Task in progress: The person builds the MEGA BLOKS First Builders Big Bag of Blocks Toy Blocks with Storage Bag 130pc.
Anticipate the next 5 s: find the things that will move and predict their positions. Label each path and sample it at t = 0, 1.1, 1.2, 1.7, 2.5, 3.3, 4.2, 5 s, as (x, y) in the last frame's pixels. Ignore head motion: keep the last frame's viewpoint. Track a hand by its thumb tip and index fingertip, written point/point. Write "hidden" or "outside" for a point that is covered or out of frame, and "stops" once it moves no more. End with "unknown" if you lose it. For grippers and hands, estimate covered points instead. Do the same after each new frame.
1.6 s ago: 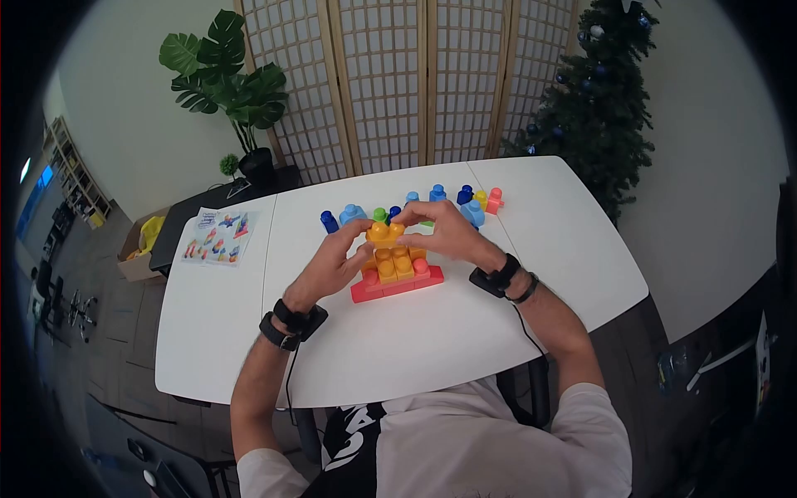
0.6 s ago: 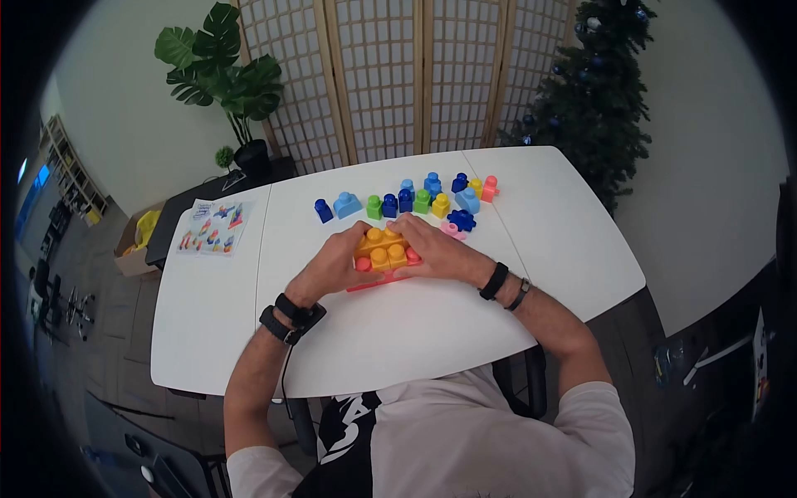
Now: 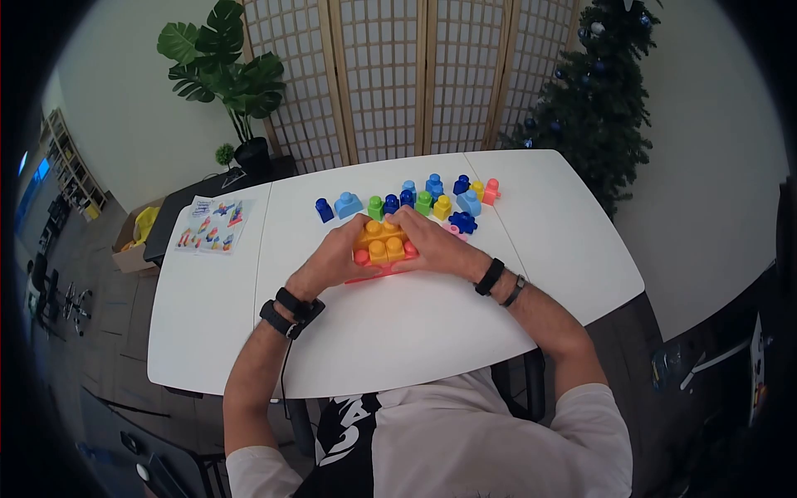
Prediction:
yellow single-stud block: (442, 207) (440, 211) (437, 213) (427, 221) hidden hidden (353, 226) (352, 224)
yellow single-stud block: (477, 189) (477, 189) (477, 189) (477, 189) (477, 189) (476, 189) (420, 195) (403, 217)
left hand: (380, 267)/(372, 225) (328, 192)/(328, 177) (326, 199)/(325, 185) (327, 202)/(325, 188) (381, 201)/(385, 194) (382, 219)/(392, 210) (352, 221)/(350, 208) (357, 222)/(349, 210)
right hand: (394, 268)/(389, 217) (442, 212)/(447, 200) (441, 215)/(444, 201) (430, 225)/(431, 210) (416, 216)/(413, 201) (482, 191)/(473, 181) (428, 184)/(427, 175) (407, 213)/(407, 204)

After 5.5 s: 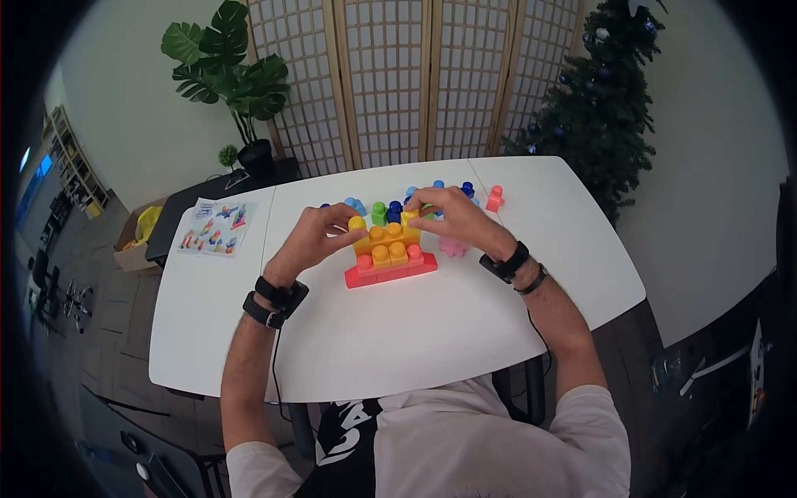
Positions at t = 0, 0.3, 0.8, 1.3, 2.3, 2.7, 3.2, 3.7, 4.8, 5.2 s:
dark blue single-stud block: (395, 212) (395, 212) (395, 212) (388, 203) (380, 228) stops
dark blue single-stud block: (411, 207) (411, 207) (411, 207) (423, 216) (396, 216) (396, 218) (395, 227) stops
green single-stud block: (379, 213) (379, 213) (379, 213) (379, 213) (379, 213) (379, 213) (379, 213) (379, 213) (347, 187) (357, 219)
green single-stud block: (428, 209) (428, 209) (428, 209) (428, 209) (428, 209) (428, 209) hidden hidden (437, 201) (421, 195)
left hand: (362, 232)/(357, 219) (363, 238)/(359, 218) (376, 202)/(377, 187) (382, 200)/(379, 188) (374, 229)/(373, 214) (375, 227)/(375, 212) (375, 230)/(374, 213) (384, 241)/(378, 211) (342, 184)/(346, 167) (353, 214)/(361, 195)
right hand: (411, 221)/(413, 208) (411, 224)/(410, 205) (424, 199)/(419, 190) (421, 216)/(417, 207) (402, 208)/(399, 198) (403, 211)/(402, 200) (397, 226)/(396, 213) (391, 232)/(386, 208) (439, 196)/(434, 185) (428, 185)/(415, 172)

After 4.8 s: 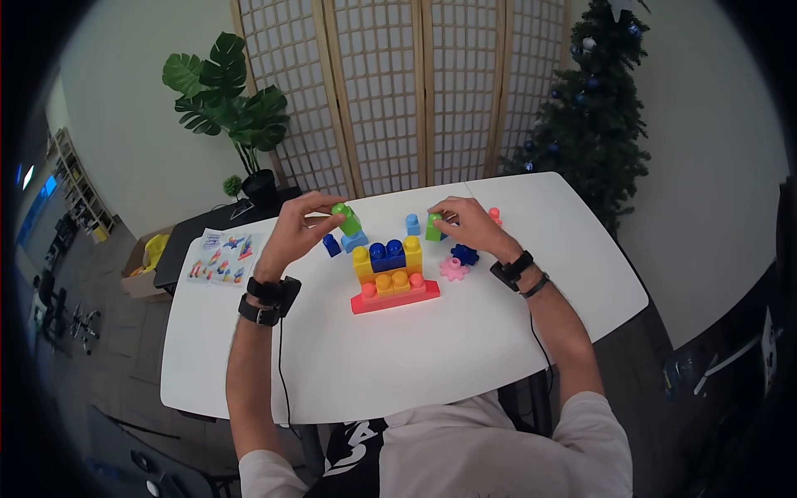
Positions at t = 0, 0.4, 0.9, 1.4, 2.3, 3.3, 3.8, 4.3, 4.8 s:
dark blue single-stud block: (331, 245) (331, 245) (331, 245) (331, 245) (331, 245) (331, 245) (330, 248) (324, 274) (370, 234)
dark blue single-stud block: (461, 215) (461, 215) (461, 215) (461, 215) (461, 215) (461, 215) (461, 217) (467, 220) (404, 202)
green single-stud block: (346, 219) (356, 249) stops
green single-stud block: (435, 227) (417, 224) (409, 241) stops
left hand: (342, 215)/(345, 198) (354, 244)/(361, 225) (362, 252)/(364, 231) (366, 262)/(363, 232) (368, 263)/(362, 232) (320, 234)/(315, 209) (329, 245)/(327, 236) (320, 267)/(318, 257) (364, 229)/(362, 216)
right hand: (436, 221)/(431, 211) (423, 213)/(411, 201) (414, 241)/(404, 224) (410, 253)/(400, 228) (411, 256)/(405, 230) (447, 190)/(443, 166) (465, 206)/(460, 199) (471, 217)/(467, 208) (412, 191)/(403, 177)

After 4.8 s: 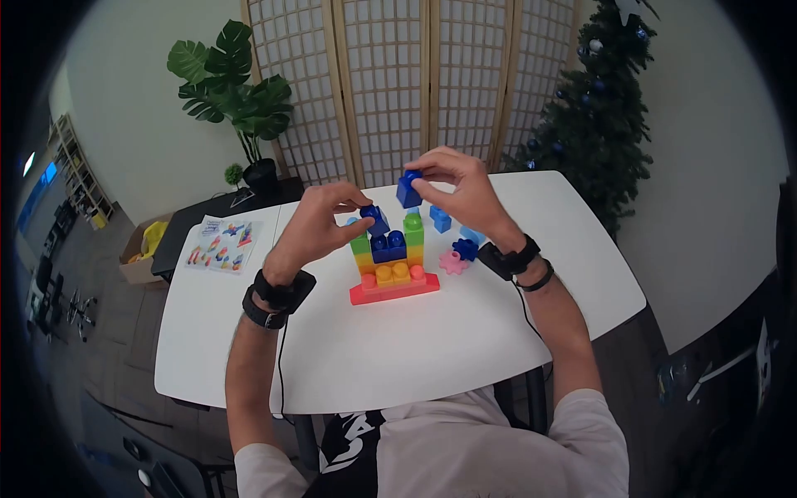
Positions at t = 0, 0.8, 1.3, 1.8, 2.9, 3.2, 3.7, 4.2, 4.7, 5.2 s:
dark blue single-stud block: (375, 220) (377, 233) (378, 234) (378, 232) (377, 233) (377, 237) (378, 245) stops
dark blue single-stud block: (410, 189) (395, 231) (397, 231) (396, 231) (397, 231) (397, 235) (398, 244) stops
blue two-stud block: (440, 218) (440, 218) (440, 218) (440, 218) (440, 218) (440, 218) (440, 218) (436, 203) (425, 200) (409, 196)
left hand: (367, 217)/(366, 204) (385, 248)/(373, 219) (385, 248)/(375, 218) (378, 246)/(372, 219) (379, 247)/(372, 226) (379, 254)/(372, 230) (334, 185)/(335, 172) (367, 246)/(379, 212) (363, 237)/(364, 198) (357, 189)/(353, 163)
right hand: (417, 180)/(409, 166) (397, 247)/(394, 215) (398, 247)/(395, 214) (401, 250)/(395, 214) (398, 248)/(397, 216) (401, 256)/(395, 220) (423, 194)/(429, 155) (422, 234)/(416, 203) (414, 232)/(409, 216) (402, 198)/(405, 175)

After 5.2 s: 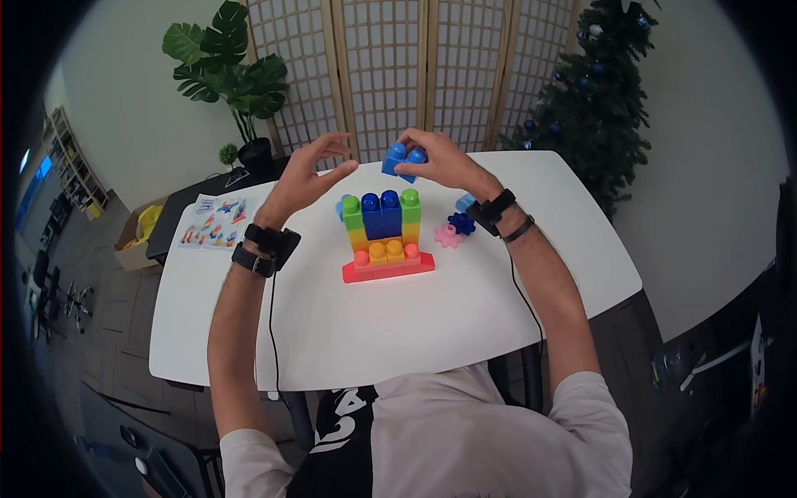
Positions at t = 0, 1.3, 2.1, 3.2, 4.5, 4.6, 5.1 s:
blue two-stud block: (403, 163) (379, 192) (378, 195) (382, 202) stops
light blue rounded block: (341, 208) hidden hidden (338, 206) (378, 172) stops
light blue rounded block: (464, 203) hidden hidden (440, 161) (439, 205) stops
left hand: (351, 159)/(347, 133) (372, 210)/(373, 185) (378, 223)/(376, 198) (345, 216)/(344, 193) (380, 184)/(377, 172) (377, 184)/(375, 173) (379, 188)/(377, 179)
right hand: (396, 168)/(400, 146) (379, 217)/(376, 177) (381, 209)/(385, 182) (440, 165)/(441, 148) (381, 213)/(375, 196) (381, 212)/(376, 196) (395, 137)/(393, 129)

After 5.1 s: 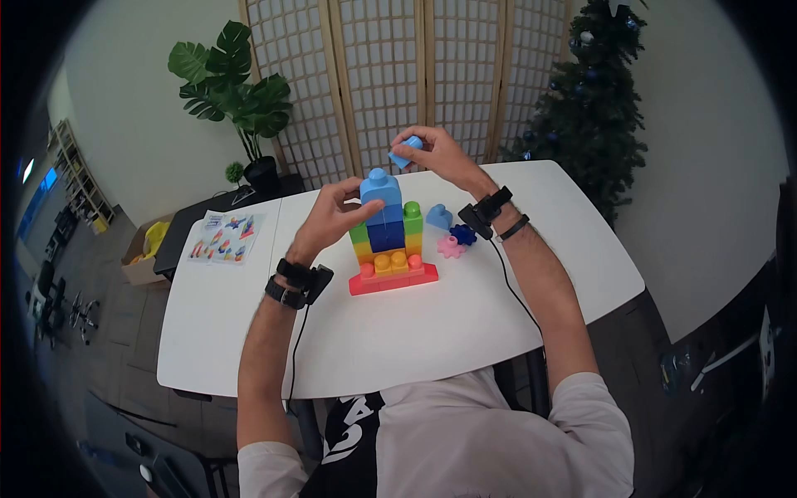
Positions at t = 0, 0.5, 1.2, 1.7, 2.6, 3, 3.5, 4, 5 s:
red and orange block base: (394, 273) (394, 273) (394, 273) (393, 274) (381, 232) (381, 231) (369, 239) (368, 240) (383, 234)
yellow single-stud block: (362, 248) (362, 248) (362, 248) (362, 248) (352, 209) stops
yellow single-stud block: (413, 240) (413, 240) (413, 240) (413, 240) (395, 198) (394, 197) hidden hidden (395, 198)
dark blue single-stud block: (379, 245) (379, 245) (379, 245) (379, 245) (366, 205) (367, 205) hidden hidden (366, 203)
dark blue single-stud block: (396, 242) (396, 242) (396, 242) (396, 242) (380, 201) (380, 201) hidden hidden (381, 201)
dark blue single-stud block: (376, 232) (376, 232) (376, 232) (376, 232) (364, 193) (364, 192) hidden hidden (364, 194)
dark blue single-stud block: (395, 229) (395, 229) (395, 229) (395, 229) (379, 188) (378, 188) hidden hidden (379, 189)
green single-stud block: (359, 233) (359, 233) (359, 233) (359, 233) (347, 190) stops
green single-stud block: (412, 218) (412, 218) (412, 218) (412, 218) (393, 179) stops
blue two-stud block: (386, 214) (386, 214) (386, 214) (386, 214) (368, 175) stops
light blue rounded block: (380, 189) (381, 196) (380, 195) (380, 194) (365, 157) stops
light blue rounded block: (438, 218) (438, 218) (438, 218) (438, 218) (438, 218) (426, 213) (358, 217) stops
light blue single-stud block: (405, 152) (375, 162) (377, 165) (376, 164) (361, 133) stops
left hand: (381, 201)/(380, 193) (379, 204)/(381, 185) (385, 213)/(384, 191) (364, 280)/(367, 235) (365, 251)/(357, 219) stops
right hand: (395, 152)/(393, 145) (366, 182)/(368, 158) (371, 189)/(368, 162) (469, 163)/(467, 151) (449, 206)/(434, 197) (429, 203)/(427, 194) (358, 203)/(364, 203) (357, 204)/(362, 201) (497, 193)/(489, 188)

